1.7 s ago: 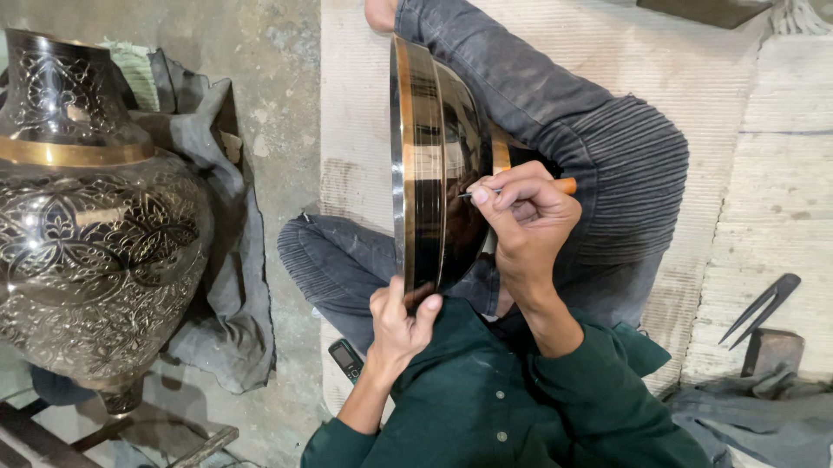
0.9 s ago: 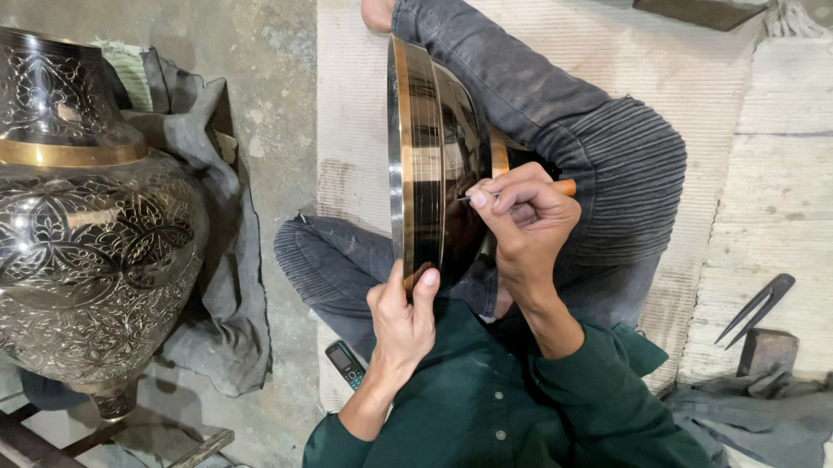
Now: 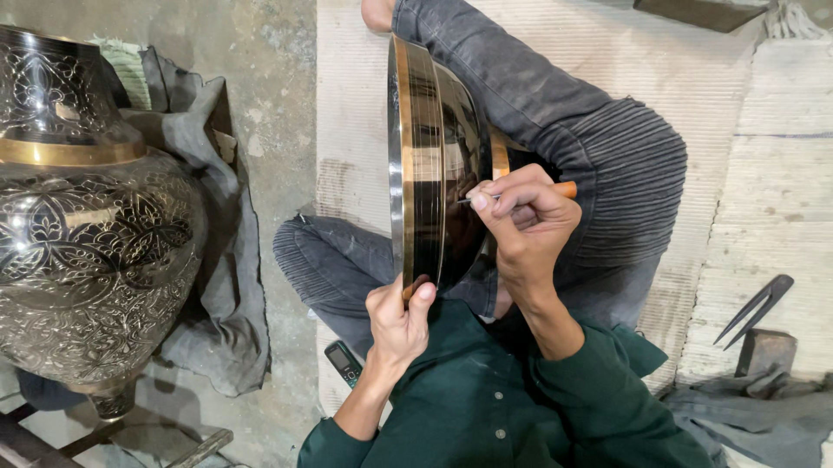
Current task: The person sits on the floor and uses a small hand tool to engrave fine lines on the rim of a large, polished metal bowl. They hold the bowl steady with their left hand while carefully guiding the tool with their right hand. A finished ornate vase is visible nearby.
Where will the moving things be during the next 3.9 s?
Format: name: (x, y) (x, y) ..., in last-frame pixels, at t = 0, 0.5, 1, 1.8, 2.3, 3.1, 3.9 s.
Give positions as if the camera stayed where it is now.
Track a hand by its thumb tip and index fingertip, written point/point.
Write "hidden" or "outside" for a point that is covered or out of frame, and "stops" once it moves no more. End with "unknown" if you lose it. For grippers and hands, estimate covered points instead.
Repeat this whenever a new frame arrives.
right hand: (476, 197)/(497, 213) (477, 196)/(495, 212) (477, 198)/(497, 216) (481, 187)/(497, 203) (483, 182)/(497, 197) (477, 193)/(493, 209) (480, 193)/(497, 207)

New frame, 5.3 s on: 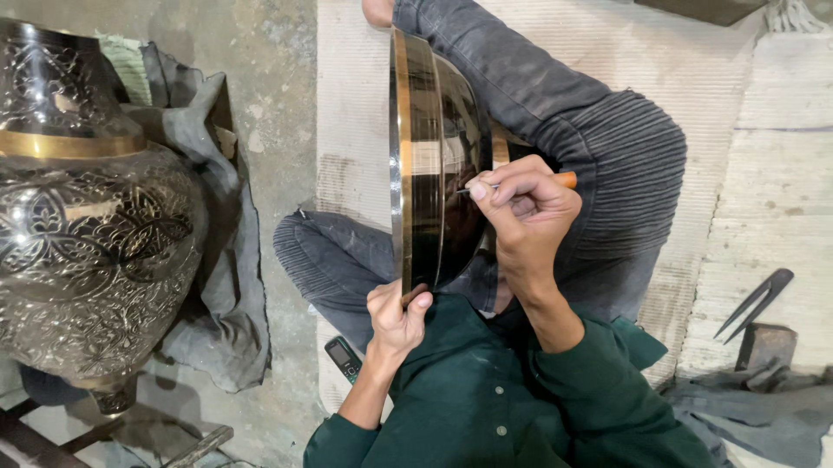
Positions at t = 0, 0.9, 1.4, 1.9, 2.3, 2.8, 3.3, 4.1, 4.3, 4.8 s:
left hand: (431, 291)/(425, 280) (435, 279)/(426, 271) (433, 282)/(427, 274) (432, 263)/(430, 259) (433, 283)/(425, 269) (432, 267)/(430, 254) (434, 281)/(420, 278) (430, 254)/(425, 258) (435, 268)/(423, 270) (433, 276)/(423, 279)

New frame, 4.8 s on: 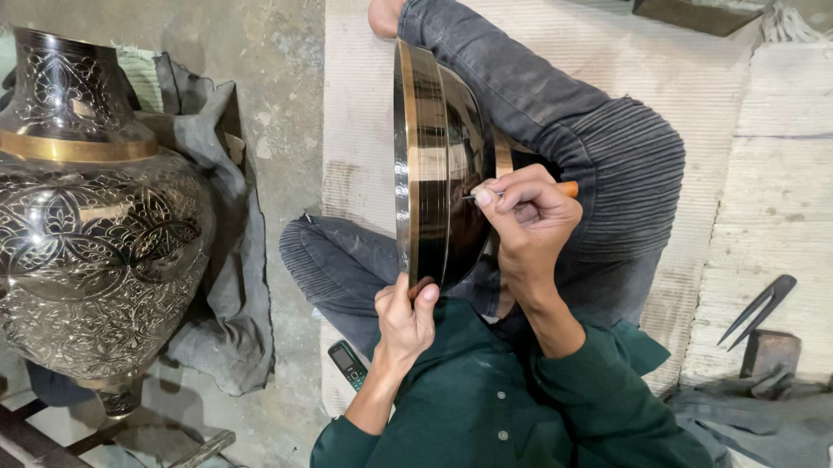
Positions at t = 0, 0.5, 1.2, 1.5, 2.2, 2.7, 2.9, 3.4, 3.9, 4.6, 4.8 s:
left hand: (435, 281)/(425, 284) (434, 259)/(429, 263) (433, 280)/(427, 283) (433, 262)/(431, 265) (434, 289)/(429, 287) (435, 265)/(434, 268) (434, 255)/(434, 257) (433, 294)/(426, 290) (432, 281)/(429, 278) (433, 292)/(426, 289) (432, 291)/(427, 289)

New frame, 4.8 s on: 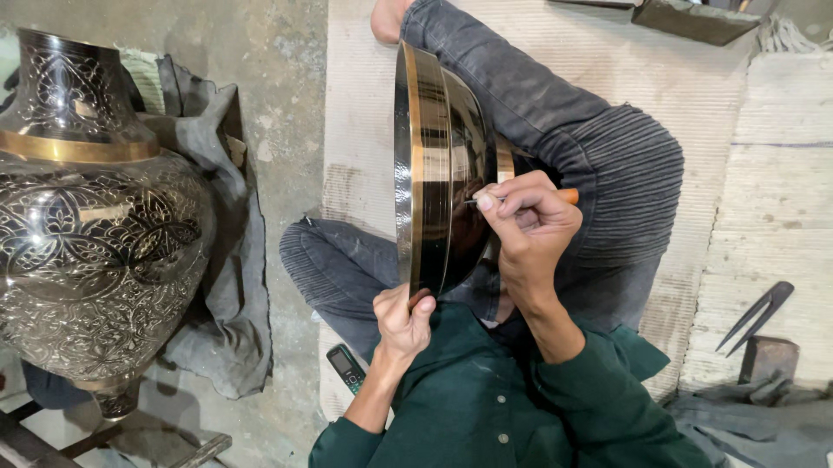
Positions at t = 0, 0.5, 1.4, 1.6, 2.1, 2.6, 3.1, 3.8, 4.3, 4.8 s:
left hand: (433, 294)/(428, 293) (434, 265)/(434, 267) (434, 282)/(433, 282) (433, 268)/(434, 271) (438, 292)/(429, 286) (433, 279)/(433, 276) (436, 274)/(429, 277) (438, 270)/(436, 273) (440, 284)/(427, 286) (434, 286)/(431, 287)

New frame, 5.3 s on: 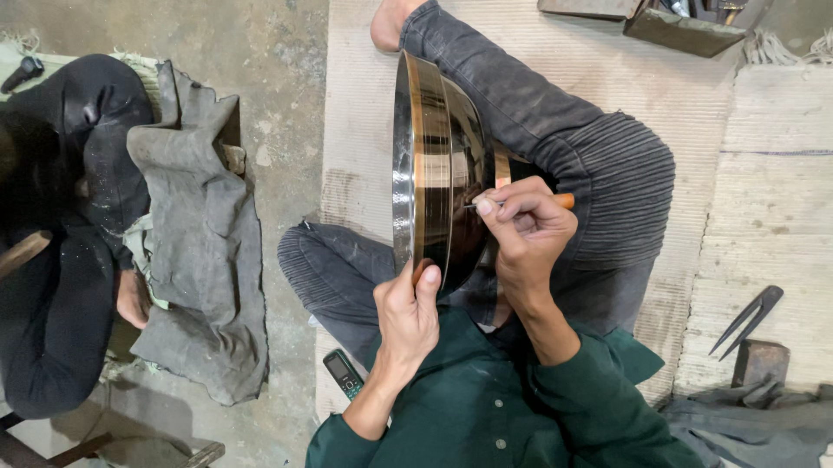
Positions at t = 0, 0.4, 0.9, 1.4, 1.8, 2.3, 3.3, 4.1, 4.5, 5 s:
left hand: (433, 268)/(433, 276) (434, 293)/(427, 295) (435, 275)/(435, 284) (438, 289)/(431, 282) (432, 295)/(427, 295) (430, 269)/(431, 276) (430, 276)/(429, 282) (430, 291)/(425, 291) (430, 283)/(428, 279) (434, 276)/(432, 275)

